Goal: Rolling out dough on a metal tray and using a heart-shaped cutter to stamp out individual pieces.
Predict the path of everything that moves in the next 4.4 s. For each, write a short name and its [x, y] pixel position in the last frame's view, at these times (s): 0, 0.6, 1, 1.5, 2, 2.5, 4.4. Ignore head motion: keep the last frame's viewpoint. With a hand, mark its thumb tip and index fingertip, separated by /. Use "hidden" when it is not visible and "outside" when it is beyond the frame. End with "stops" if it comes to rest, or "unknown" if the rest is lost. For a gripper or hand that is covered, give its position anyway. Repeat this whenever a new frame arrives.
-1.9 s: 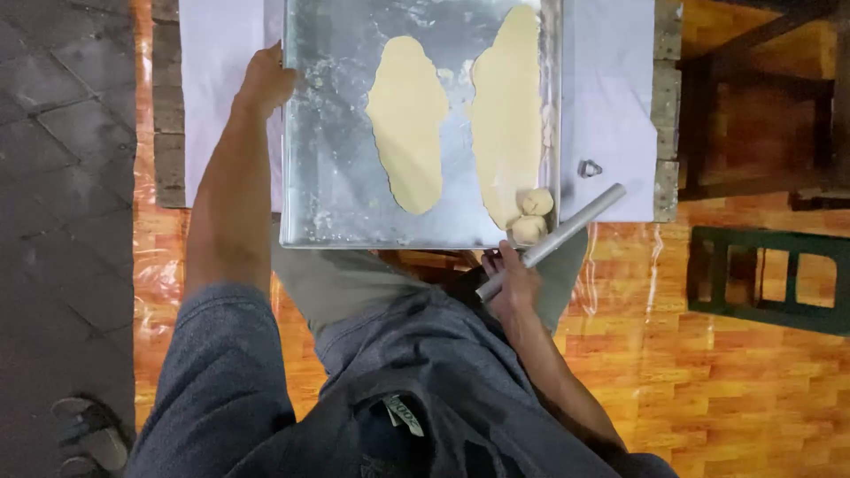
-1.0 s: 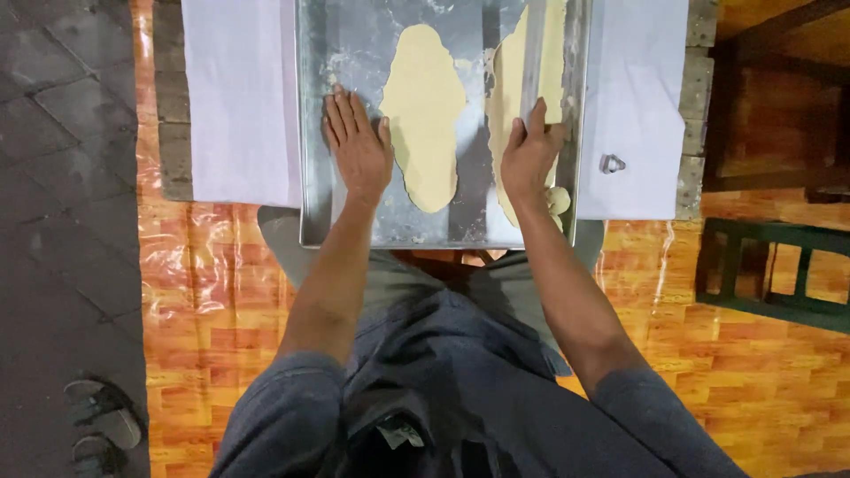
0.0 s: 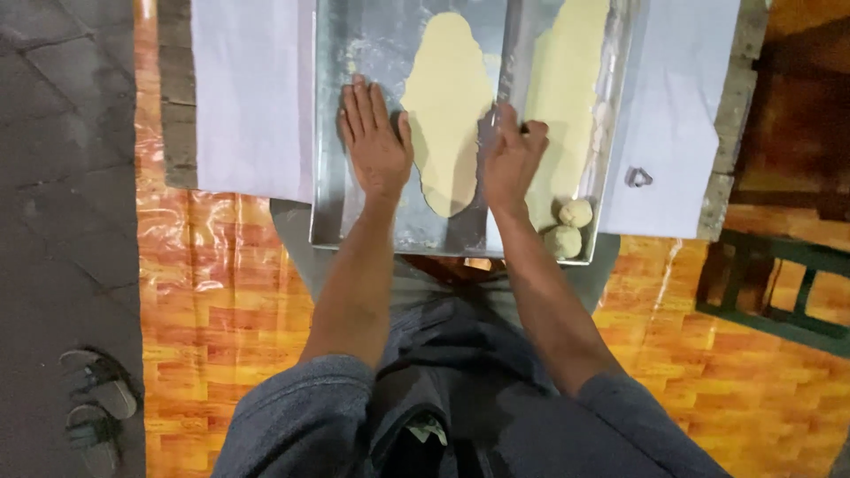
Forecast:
metal rolling pin: [510, 64] [457, 101] [466, 94] [481, 95] [456, 114] [461, 73] hidden
left hand: [404, 115]/[372, 85] [414, 119]/[396, 88] [414, 123]/[397, 91] [406, 121]/[386, 89] [401, 117]/[362, 87] [405, 116]/[365, 85] [407, 124]/[370, 94]
right hand: [505, 141]/[500, 105] [455, 157]/[469, 127] [467, 130]/[472, 85] [477, 124]/[487, 130] [447, 126]/[449, 104] [444, 27]/outside unknown

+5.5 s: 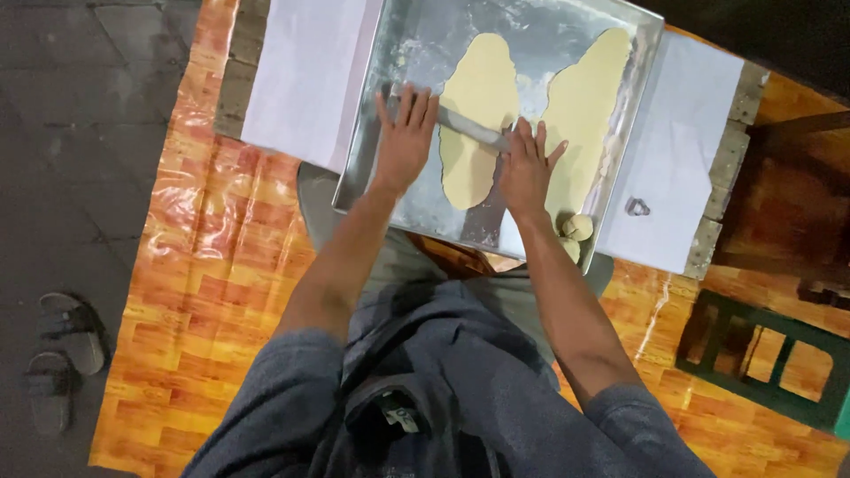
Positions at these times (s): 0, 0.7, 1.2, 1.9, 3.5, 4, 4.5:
metal rolling pin: [465, 126] [456, 150] [461, 116] [463, 112] [444, 170] [393, 60] hidden
left hand: [424, 122]/[435, 98] [442, 144]/[422, 104] [455, 80]/[437, 42] [450, 71]/[447, 38] [439, 183]/[440, 163] [404, 126]/[401, 94] [399, 131]/[397, 102]
right hand: [505, 153]/[508, 134] [492, 151]/[504, 120] [497, 83]/[525, 54] [500, 75]/[527, 48] [573, 221]/[577, 197] unknown

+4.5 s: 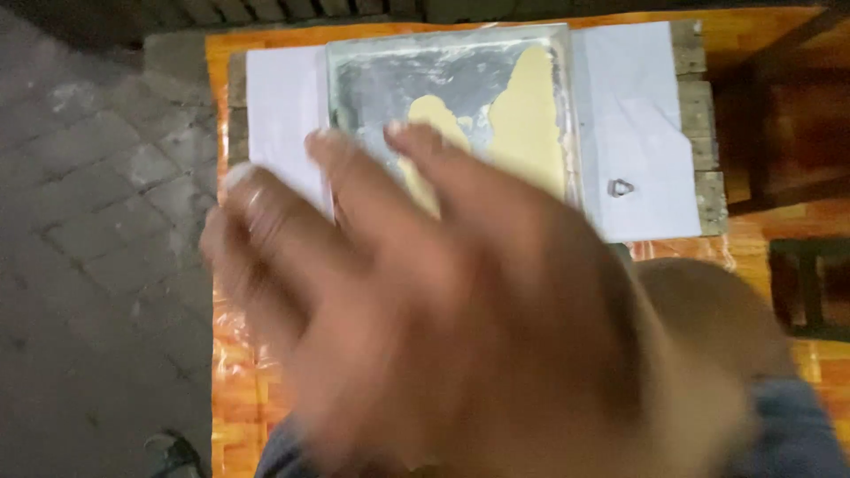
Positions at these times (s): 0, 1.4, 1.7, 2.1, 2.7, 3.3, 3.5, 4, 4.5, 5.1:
small dough ball: hidden hidden hidden [528, 230] [367, 247] [343, 251] stops
small dough ball: [536, 255] [536, 255] [536, 255] [536, 255] [536, 255] [531, 256] [529, 257] [526, 258] [397, 240] [380, 252]
heart-shaped metal cutter: [620, 187] hidden hidden hidden hidden hidden hidden hidden hidden [591, 202]
left hand: [374, 211]/[366, 189] [546, 247]/[545, 221] [548, 256]/[546, 236] [535, 244]/[526, 217] [378, 253]/[369, 239] [545, 254]/[540, 252] [541, 259]/[537, 252] [531, 271]/[520, 251] [399, 253]/[392, 233] [381, 261]/[375, 245]
right hand: [186, 235]/[40, 164] [587, 197]/[591, 187] [585, 196]/[589, 190] [586, 192]/[594, 189] [590, 188]/[598, 183] [577, 186]/[576, 184] [574, 184]/[578, 182] [574, 185]/[578, 184] [583, 196]/[587, 187] [580, 211]/[595, 196]

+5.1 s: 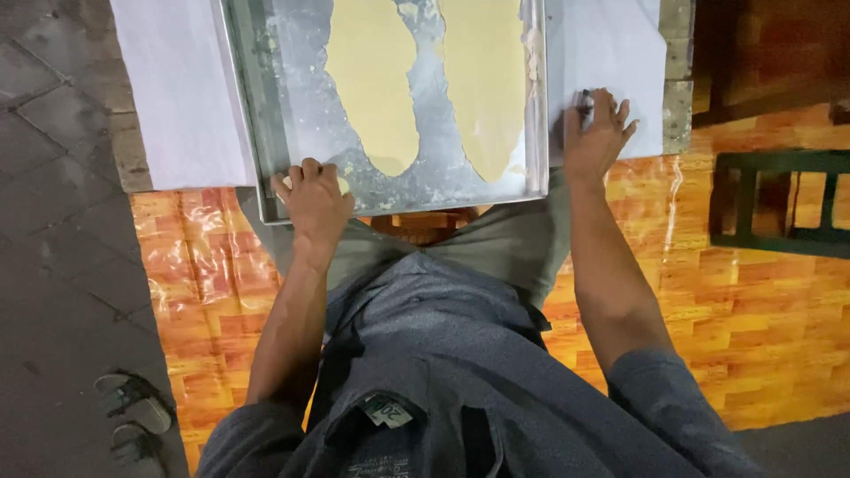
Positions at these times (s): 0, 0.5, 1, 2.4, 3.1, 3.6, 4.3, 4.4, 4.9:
small dough ball: [337, 186] [317, 199] hidden hidden hidden hidden hidden hidden hidden
heart-shaped metal cutter: [584, 102] [458, 146] [444, 156] [352, 3] [352, 1] [381, 16] [352, 4] [353, 5] hidden
left hand: [342, 194]/[332, 176] [393, 170]/[382, 153] [314, 91]/[284, 65] [321, 103]/[296, 69] [326, 106]/[299, 70] [329, 109]/[302, 75] [333, 111]/[303, 76] stops
right hand: [570, 113]/[589, 93] [449, 159]/[463, 129] [434, 168]/[442, 141] [345, 17]/outside [348, 19]/outside [366, 27]/outside [345, 19]/outside [345, 19]/outside outside

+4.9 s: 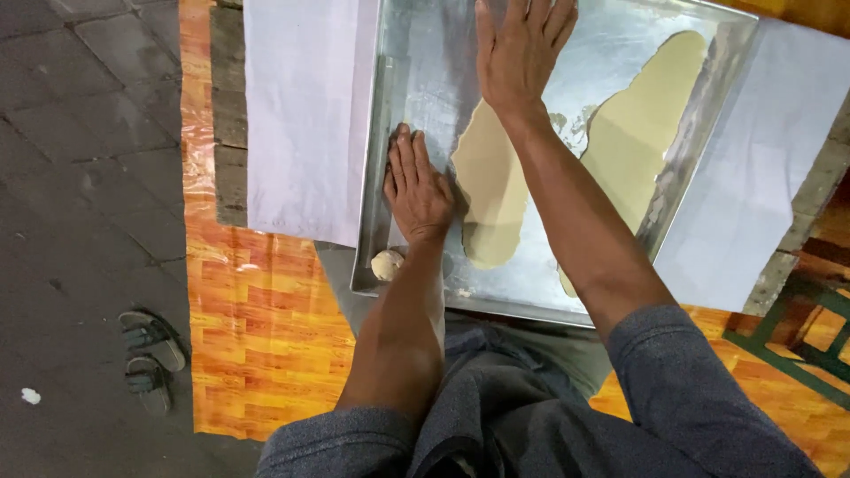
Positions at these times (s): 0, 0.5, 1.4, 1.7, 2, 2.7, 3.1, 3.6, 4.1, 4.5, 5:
heart-shaped metal cutter: hidden hidden [502, 97] [505, 97] [506, 98] [537, 111] [542, 112] [534, 104] [534, 104] [537, 101] [532, 97]
right hand: [480, 7]/outside [463, 16]/outside [516, 111]/[534, 89] [488, 111]/[518, 90] [488, 100]/[511, 95] [519, 115]/[540, 102] [524, 117]/[544, 98] [520, 110]/[541, 92] [521, 117]/[541, 91] [523, 115]/[540, 86] [523, 113]/[537, 81]

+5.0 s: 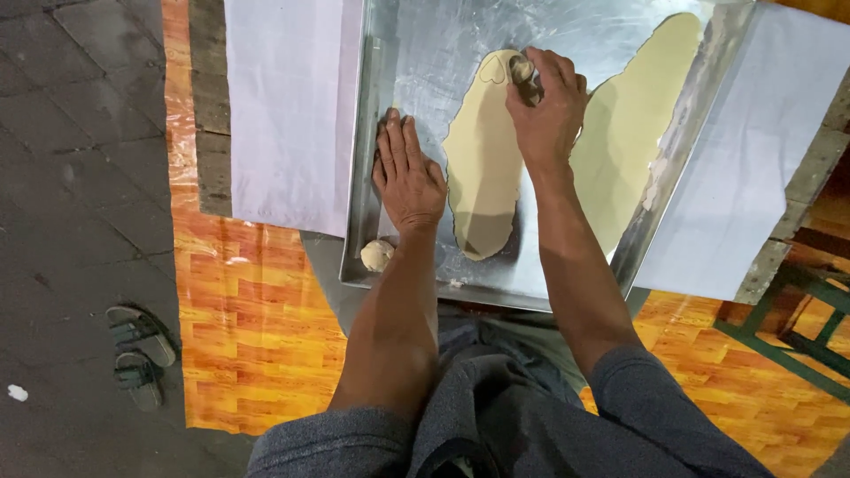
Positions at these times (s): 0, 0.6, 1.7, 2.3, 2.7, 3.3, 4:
right hand: [512, 88]/[527, 53] [514, 89]/[527, 54] [514, 87]/[526, 55] [513, 88]/[527, 55] [513, 87]/[526, 57] outside [488, 2]/outside

